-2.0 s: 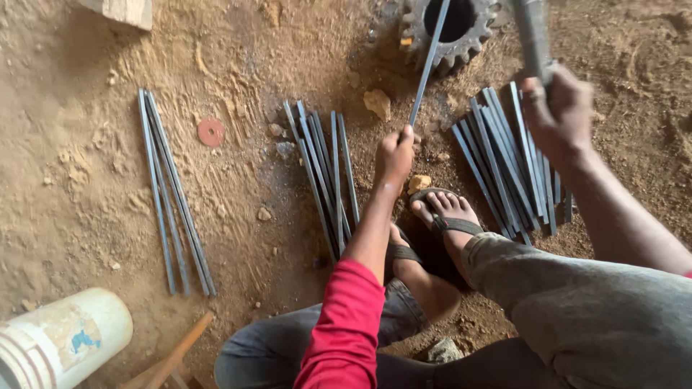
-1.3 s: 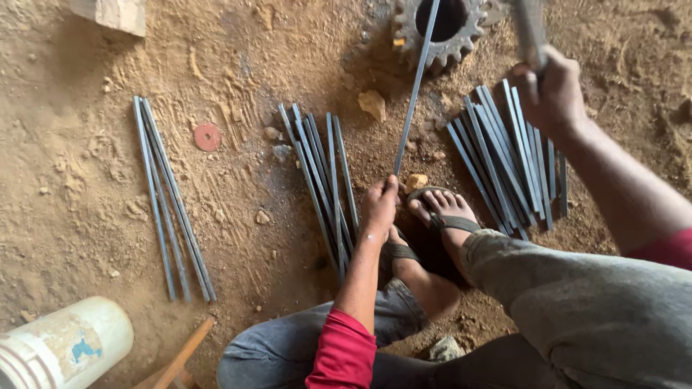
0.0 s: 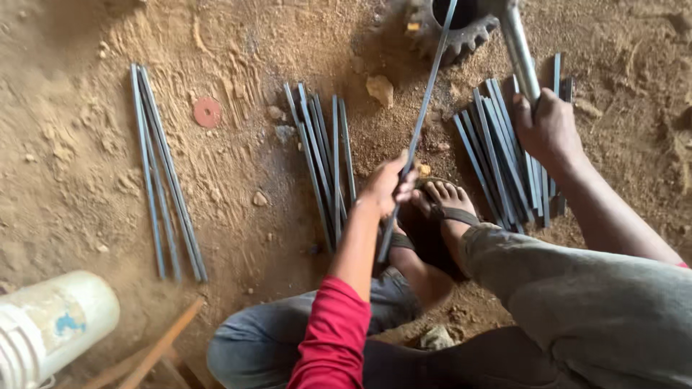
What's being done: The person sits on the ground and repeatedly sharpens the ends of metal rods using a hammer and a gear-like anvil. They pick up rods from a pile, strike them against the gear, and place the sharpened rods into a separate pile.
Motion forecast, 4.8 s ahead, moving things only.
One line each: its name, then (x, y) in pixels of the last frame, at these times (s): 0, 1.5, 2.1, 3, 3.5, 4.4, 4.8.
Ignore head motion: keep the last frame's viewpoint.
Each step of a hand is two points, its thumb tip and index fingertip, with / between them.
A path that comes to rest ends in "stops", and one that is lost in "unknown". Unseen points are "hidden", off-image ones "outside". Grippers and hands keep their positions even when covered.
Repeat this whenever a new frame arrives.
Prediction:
square metal rod: (424, 108) (476, 132) (482, 137) (431, 69) (437, 58) (439, 60) (462, 118)
metal-handled hammer: (519, 52) (527, 86) (528, 92) (555, 60) (566, 27) (523, 33) (525, 56)
left hand: (404, 150)/(416, 165) (453, 70)/(469, 84) (454, 66)/(467, 79) (404, 144)/(411, 152) (398, 170)/(403, 175) (403, 169)/(409, 173) (449, 111)/(473, 107)
right hand: (521, 92)/(530, 106) (520, 104)/(532, 121) (519, 105)/(533, 122) (543, 93)/(548, 111) (548, 65)/(546, 85) (529, 75)/(537, 91) (527, 95)/(535, 113)

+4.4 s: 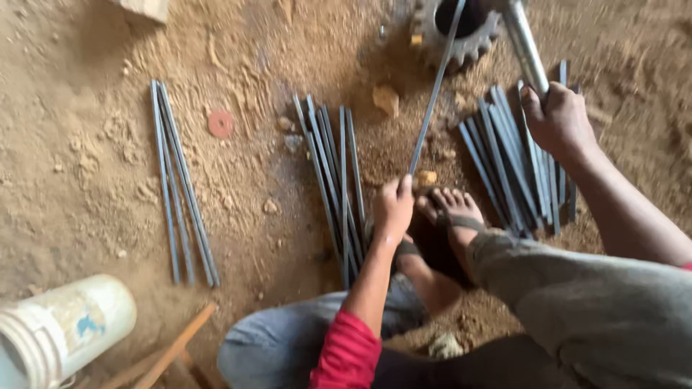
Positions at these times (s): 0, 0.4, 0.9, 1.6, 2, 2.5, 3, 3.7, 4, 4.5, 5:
square metal rod: (441, 73) (460, 132) (492, 148) (457, 125) (428, 65) outside outside (439, 83) (461, 108) (462, 122) (463, 119)
metal-handled hammer: (523, 45) (527, 68) (536, 94) (527, 65) (510, 50) (502, 35) (497, 17) (497, 57) (498, 63) (506, 84) (508, 86)
left hand: (408, 179)/(414, 183) (446, 125)/(470, 121) (455, 99)/(479, 105) (444, 124)/(459, 123) (414, 124)/(420, 128) (430, 51)/(432, 65) (431, 39)/(435, 64) (431, 125)/(449, 113) (433, 104)/(453, 71) (427, 92)/(457, 85) (429, 88)/(458, 86)
right hand: (530, 87)/(540, 101) (530, 106)/(539, 123) (532, 111)/(543, 123) (526, 136)/(530, 134) (517, 102)/(520, 108) (509, 94)/(518, 108) (509, 72)/(516, 88) (503, 106)/(509, 113) (499, 121)/(501, 112) (500, 116)/(513, 122) (506, 112)/(514, 123)

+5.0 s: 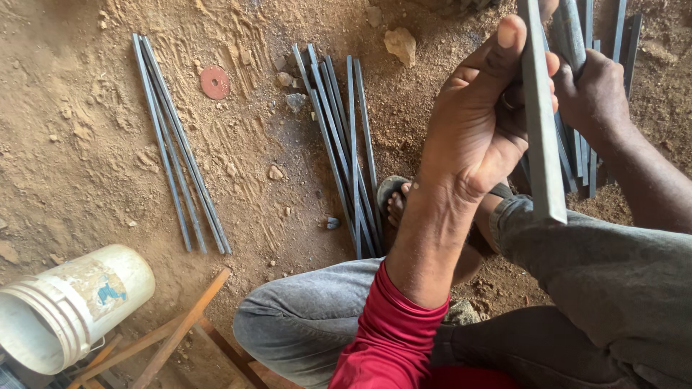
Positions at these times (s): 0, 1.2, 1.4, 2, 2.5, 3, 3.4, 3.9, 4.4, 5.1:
square metal rod: (537, 92) (480, 8) (500, 15) (547, 60) (554, 60) (550, 46) (537, 34) (488, 49) outside outside
metal-handled hammer: (570, 32) (576, 4) (574, 2) (572, 10) (575, 29) (570, 18) (569, 17) (567, 11) outside outside
left hand: (496, 50)/(533, 45) (473, 31)/(487, 30) (486, 46)/(503, 27) (512, 55)/(547, 9) (509, 48)/(559, 33) (510, 64)/(562, 67) (508, 88)/(558, 74) (470, 134)/(488, 141) outside/(474, 16) outside/(470, 44)
right hand: (564, 66)/(572, 80) (574, 67)/(576, 86) (571, 69)/(578, 84) (564, 75)/(583, 76) (567, 68)/(586, 77) (567, 67)/(584, 77) (567, 67)/(585, 78) (572, 62)/(583, 76) (589, 46)/(599, 72) (610, 0)/(606, 19)

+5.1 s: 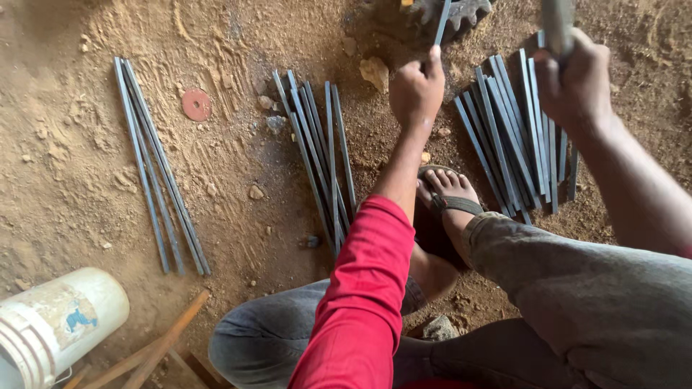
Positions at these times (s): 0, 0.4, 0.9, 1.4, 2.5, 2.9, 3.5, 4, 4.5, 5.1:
square metal rod: (443, 22) (437, 44) (445, 59) (486, 108) (444, 25) (441, 62) (480, 113) (503, 134) (486, 129) (438, 33)
metal-handled hammer: (557, 26) (522, 43) (517, 37) (526, 59) (563, 33) (534, 41) (526, 52) (533, 70) (533, 69) (553, 36)
left hand: (437, 39)/(431, 78) (421, 88)/(429, 116) (439, 75)/(453, 74) (455, 65)/(478, 59) (437, 46)/(445, 49) (433, 77)/(452, 79) (454, 78)/(470, 50) (464, 74)/(485, 59) (456, 66)/(478, 70) (425, 81)/(436, 86)
right hand: (545, 47)/(545, 61) (528, 88)/(531, 99) (525, 91)/(532, 104) (521, 97)/(530, 104) (546, 46)/(552, 67) (535, 88)/(539, 99) (530, 95)/(536, 103) (528, 98)/(536, 107) (526, 93)/(536, 112) (532, 67)/(537, 86)

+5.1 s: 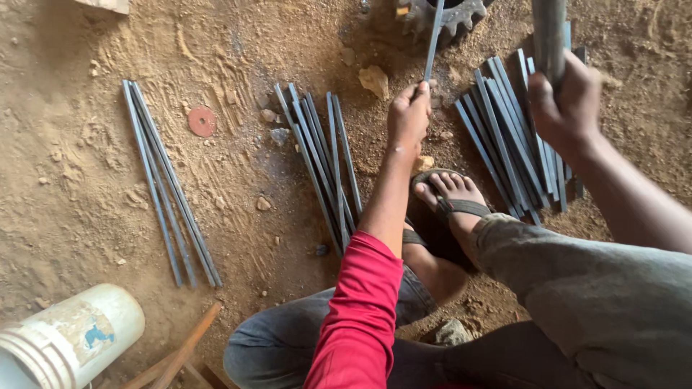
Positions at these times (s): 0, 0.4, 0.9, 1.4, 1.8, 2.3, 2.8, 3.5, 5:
square metal rod: (434, 41) (436, 64) (472, 112) (494, 135) (492, 137) (473, 149) (425, 83) (434, 62) (501, 131)
metal-handled hammer: (549, 38) (517, 34) (523, 49) (529, 63) (526, 62) (529, 65) (532, 38) outside (542, 69)
left hand: (424, 88)/(435, 92) (428, 76)/(446, 86) (451, 78)/(469, 67) (450, 58)/(472, 45) (450, 57)/(475, 57) (448, 143)/(485, 129) (397, 208)/(404, 212) (401, 200)/(406, 206) (465, 154)/(497, 172)
right hand: (529, 70)/(536, 87) (527, 91)/(533, 102) (521, 96)/(530, 104) (522, 97)/(532, 109) (522, 98)/(532, 110) (526, 100)/(535, 107) (540, 87)/(544, 101) outside/(563, 10) (535, 89)/(551, 95)

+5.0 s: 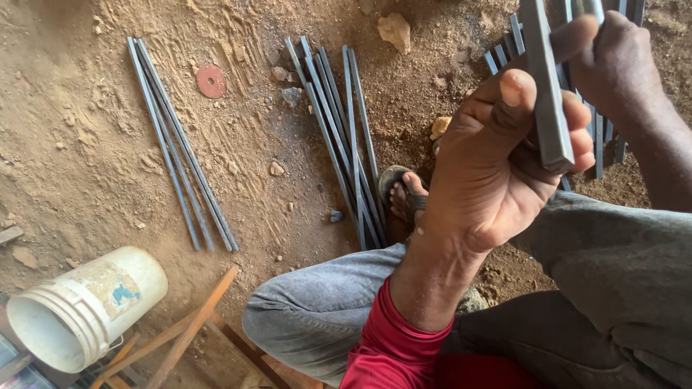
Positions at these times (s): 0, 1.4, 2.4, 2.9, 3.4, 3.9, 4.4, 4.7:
square metal rod: (543, 70) outside outside outside outside outside outside outside
metal-handled hammer: (587, 11) outside (575, 13) (575, 12) (576, 8) outside outside outside
left hand: (498, 100)/(534, 120) (473, 15)/(508, 5) outside outside outside (471, 9)/(484, 34) outside/(492, 3) outside/(489, 33)
right hand: (576, 35)/(594, 42) (565, 31)/(573, 47) (563, 35)/(577, 48) (564, 34)/(578, 50) (565, 34)/(579, 49) (595, 30)/(595, 53) outside outside

